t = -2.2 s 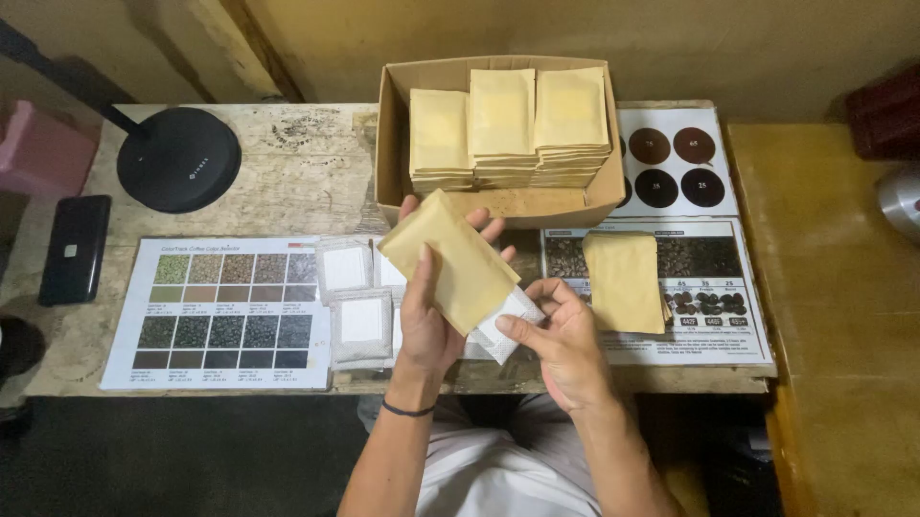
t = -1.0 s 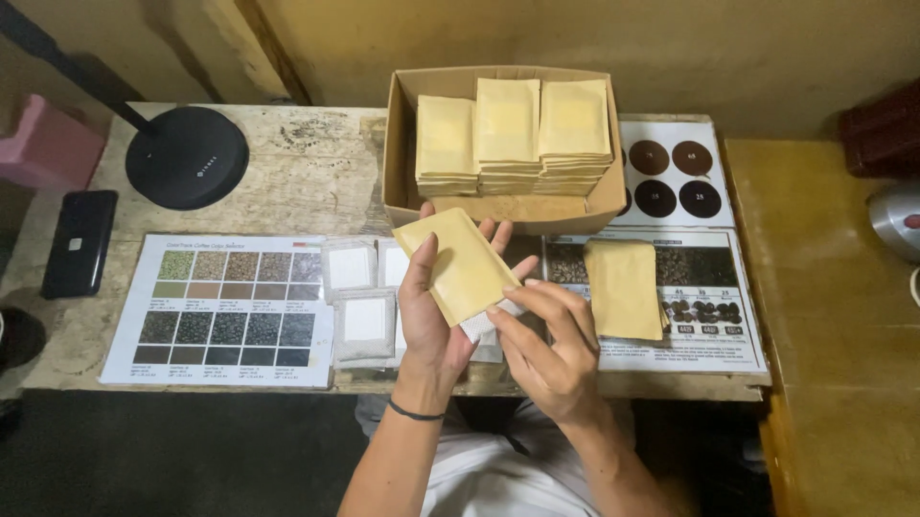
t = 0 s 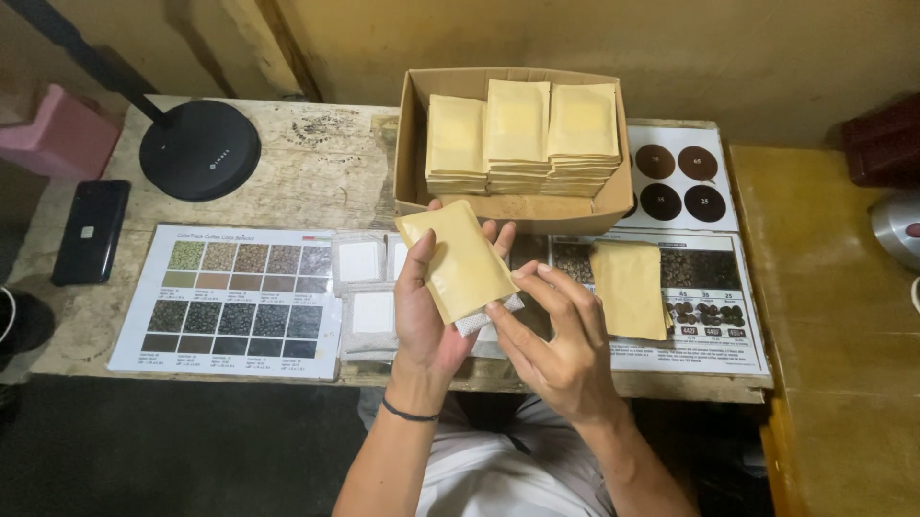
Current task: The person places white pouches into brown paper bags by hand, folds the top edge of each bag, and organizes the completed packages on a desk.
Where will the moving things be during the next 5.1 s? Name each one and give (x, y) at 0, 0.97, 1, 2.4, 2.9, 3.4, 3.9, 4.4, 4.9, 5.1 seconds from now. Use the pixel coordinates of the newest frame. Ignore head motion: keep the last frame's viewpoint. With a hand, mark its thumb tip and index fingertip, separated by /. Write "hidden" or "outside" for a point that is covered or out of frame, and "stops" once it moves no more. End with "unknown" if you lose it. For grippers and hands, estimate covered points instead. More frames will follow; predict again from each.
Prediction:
brown paper bag: (457, 260) (478, 262) (480, 262) (471, 235) (446, 122) (456, 121) (454, 126) (454, 133) stops
brown paper bag: (630, 290) (630, 290) (630, 290) (630, 290) (630, 290) (630, 290) (630, 290) (639, 259) (622, 287) (621, 286)
left hand: (430, 231)/(438, 201) (472, 241)/(502, 230) (479, 242)/(509, 240) (480, 254)/(475, 253) (451, 143)/(413, 101) (453, 146)/(438, 128) (466, 162)/(476, 150) (517, 199)/(531, 174) (610, 345)/(602, 323) (606, 336)/(600, 320)
right hand: (501, 309)/(487, 303) (514, 305)/(519, 294) (507, 310)/(509, 311) (501, 267)/(512, 285) (507, 222)/(517, 213) (499, 227)/(512, 215) (497, 228)/(512, 216) (605, 243)/(604, 251) (634, 336)/(633, 303) (633, 335)/(632, 303)

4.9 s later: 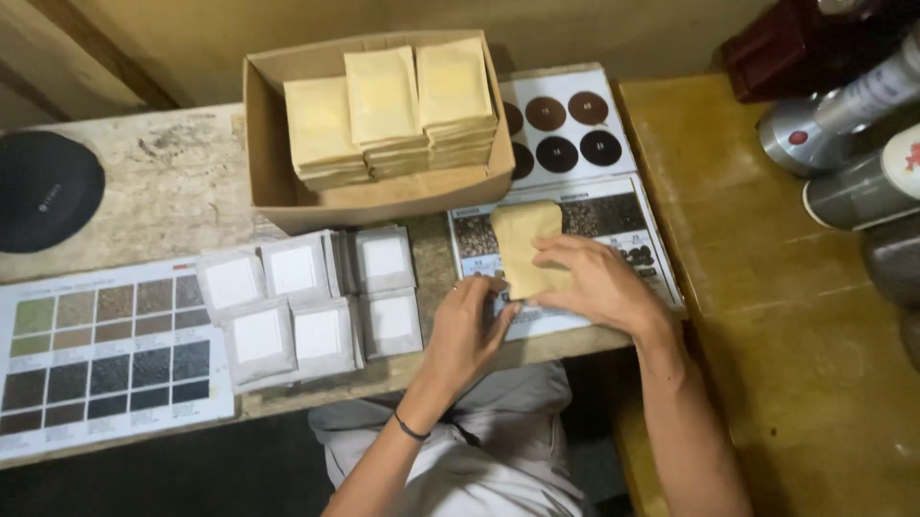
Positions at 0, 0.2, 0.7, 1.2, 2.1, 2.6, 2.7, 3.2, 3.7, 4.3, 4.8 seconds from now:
brown paper bag: (530, 248) (530, 247) (534, 252) (454, 305) (430, 277) (432, 277) (432, 276) (425, 282) (421, 286) (451, 298) (446, 292)
left hand: (516, 312)/(505, 292) (510, 304)/(501, 290) (490, 296)/(469, 260) (390, 318)/(398, 314) (428, 335)/(429, 315) (424, 331)/(426, 320) (420, 330)/(424, 324) (428, 337)/(428, 337) (435, 334)/(430, 327) (375, 315)/(378, 312) (370, 311)/(376, 312)
right hand: (537, 299)/(532, 264) (536, 298)/(533, 264) (559, 263)/(550, 272) (493, 297)/(500, 320) (440, 322)/(432, 304) (440, 323)/(434, 310) (442, 324)/(433, 312) (438, 327)/(441, 310) (455, 324)/(455, 297) (494, 298)/(496, 302) (490, 298)/(488, 297)

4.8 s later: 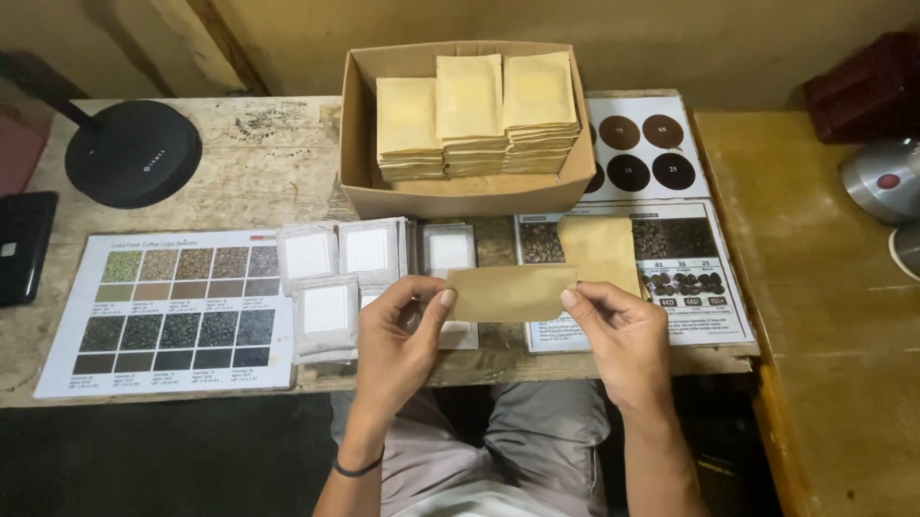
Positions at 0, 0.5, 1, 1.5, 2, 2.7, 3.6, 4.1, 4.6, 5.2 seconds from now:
brown paper bag: (512, 293) (507, 297) (490, 281) (443, 289) (353, 291) (330, 293) (381, 262) (390, 266) (399, 267) (406, 272)
white pouch: (448, 250) (448, 250) (448, 250) (448, 250) (448, 250) (436, 247) (478, 329) (466, 337) (463, 341) (463, 345)
left hand: (450, 293)/(455, 296) (444, 278)/(452, 279) (424, 248)/(460, 244) (412, 252)/(422, 244) (311, 266)/(332, 230) (285, 276)/(308, 234) (333, 247)/(338, 204) (351, 249)/(345, 205) (363, 249)/(360, 204) (373, 256)/(378, 201)
right hand: (567, 297)/(564, 297) (565, 297)/(560, 302) (513, 327)/(517, 312) (409, 401)/(438, 341) (495, 273)/(496, 261) (419, 278)/(464, 249) (479, 323)/(473, 304) (468, 326)/(460, 319) (463, 320)/(450, 329) (458, 321)/(457, 307)

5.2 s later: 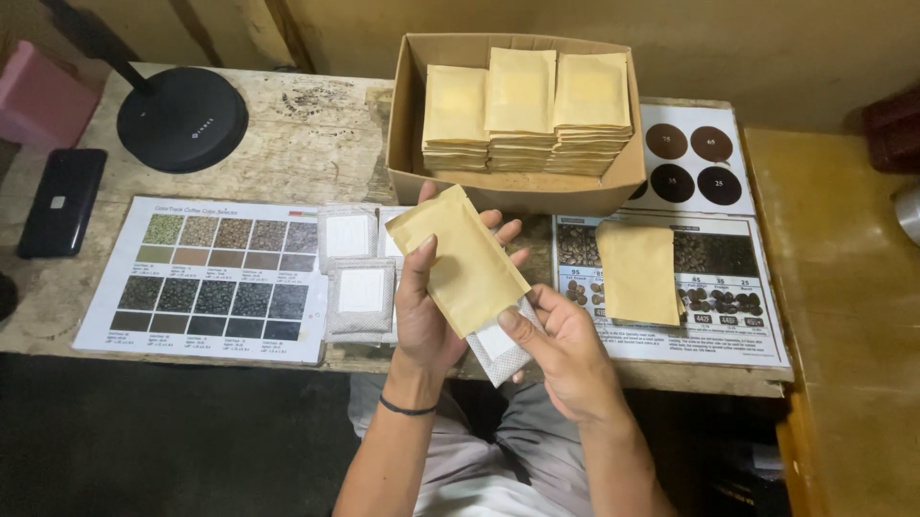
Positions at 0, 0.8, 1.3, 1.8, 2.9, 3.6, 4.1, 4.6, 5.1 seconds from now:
brown paper bag: (459, 260) (498, 246) (467, 260) (470, 266) (473, 264) (507, 254) (501, 258) (495, 230) (456, 77)
white pouch: (506, 339) (561, 328) (507, 318) (502, 322) hidden hidden hidden hidden hidden
left hand: (431, 241)/(435, 186) (464, 258)/(433, 197) (446, 233)/(443, 203) (450, 238)/(453, 205) (468, 248)/(490, 211) (523, 314)/(514, 302) (522, 315)/(514, 307) (499, 257)/(496, 255) (446, 91)/(415, 60)
right hand: (502, 314)/(500, 301) (539, 290)/(543, 280) (528, 315)/(509, 314) (520, 312)/(509, 310) (554, 319)/(515, 317) (533, 304)/(540, 320) (527, 308)/(538, 321) (521, 269)/(532, 288) (529, 233)/(540, 197)

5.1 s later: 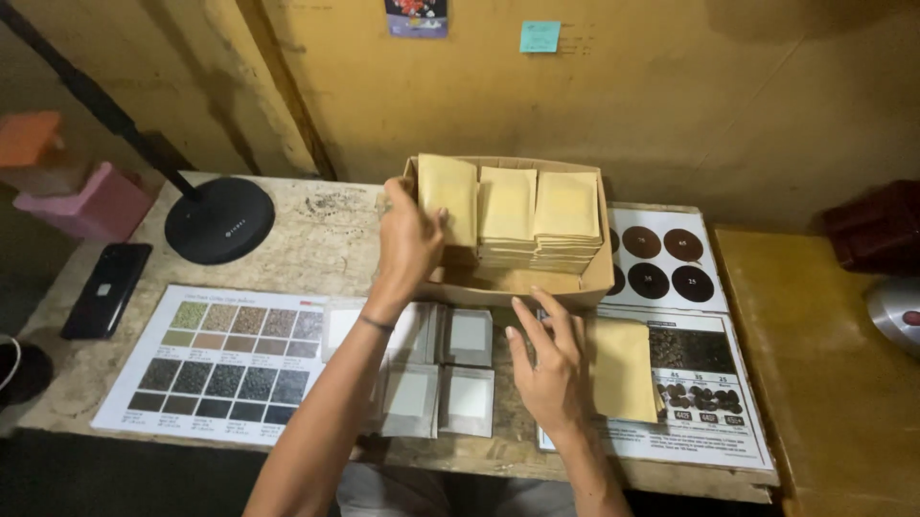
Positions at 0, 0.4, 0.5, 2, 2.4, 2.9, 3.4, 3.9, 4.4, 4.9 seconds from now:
brown paper bag: (622, 369) (622, 369) (622, 369) (620, 365) (619, 367) (583, 403) (576, 364) (524, 374) stops
left hand: (440, 210)/(415, 186) (437, 210)/(427, 200) (439, 210)/(434, 204) (598, 415)/(594, 395) (591, 418)/(591, 396) (549, 396)/(548, 398) (495, 396)/(503, 394) (520, 423)/(517, 409) (514, 413)/(515, 409) (513, 412)/(514, 405)
right hand: (509, 334)/(517, 302) (512, 334)/(514, 313) (511, 334)/(511, 314) (621, 421)/(624, 381) (631, 406)/(626, 391) (628, 420)/(617, 438) (616, 392)/(602, 414) (532, 435)/(530, 408) (529, 427)/(526, 404) (531, 425)/(525, 405)

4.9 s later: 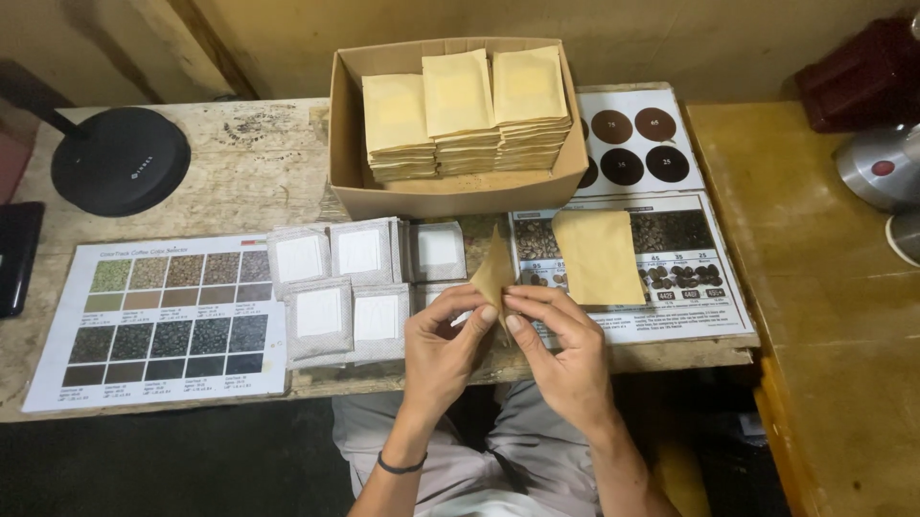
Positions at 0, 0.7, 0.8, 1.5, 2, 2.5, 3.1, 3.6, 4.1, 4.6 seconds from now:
brown paper bag: (494, 276) (500, 275) (501, 285) (520, 287) (516, 301) (516, 294) (509, 298) (434, 291) (344, 295) (344, 297)
left hand: (491, 309)/(492, 303) (507, 312)/(512, 315) (507, 314)/(512, 314) (447, 280)/(450, 270) (452, 284)/(456, 292) (452, 284)/(455, 287) (445, 282)/(448, 285) (415, 268)/(460, 248) (321, 274)/(308, 241) (323, 278)/(311, 241)
right hand: (512, 318)/(503, 299) (528, 309)/(523, 298) (533, 310)/(524, 311) (566, 308)/(558, 328) (570, 310)/(574, 330) (570, 295)/(567, 300) (584, 295)/(561, 293) (448, 407)/(437, 334) (437, 322)/(475, 285) (442, 340)/(459, 281)

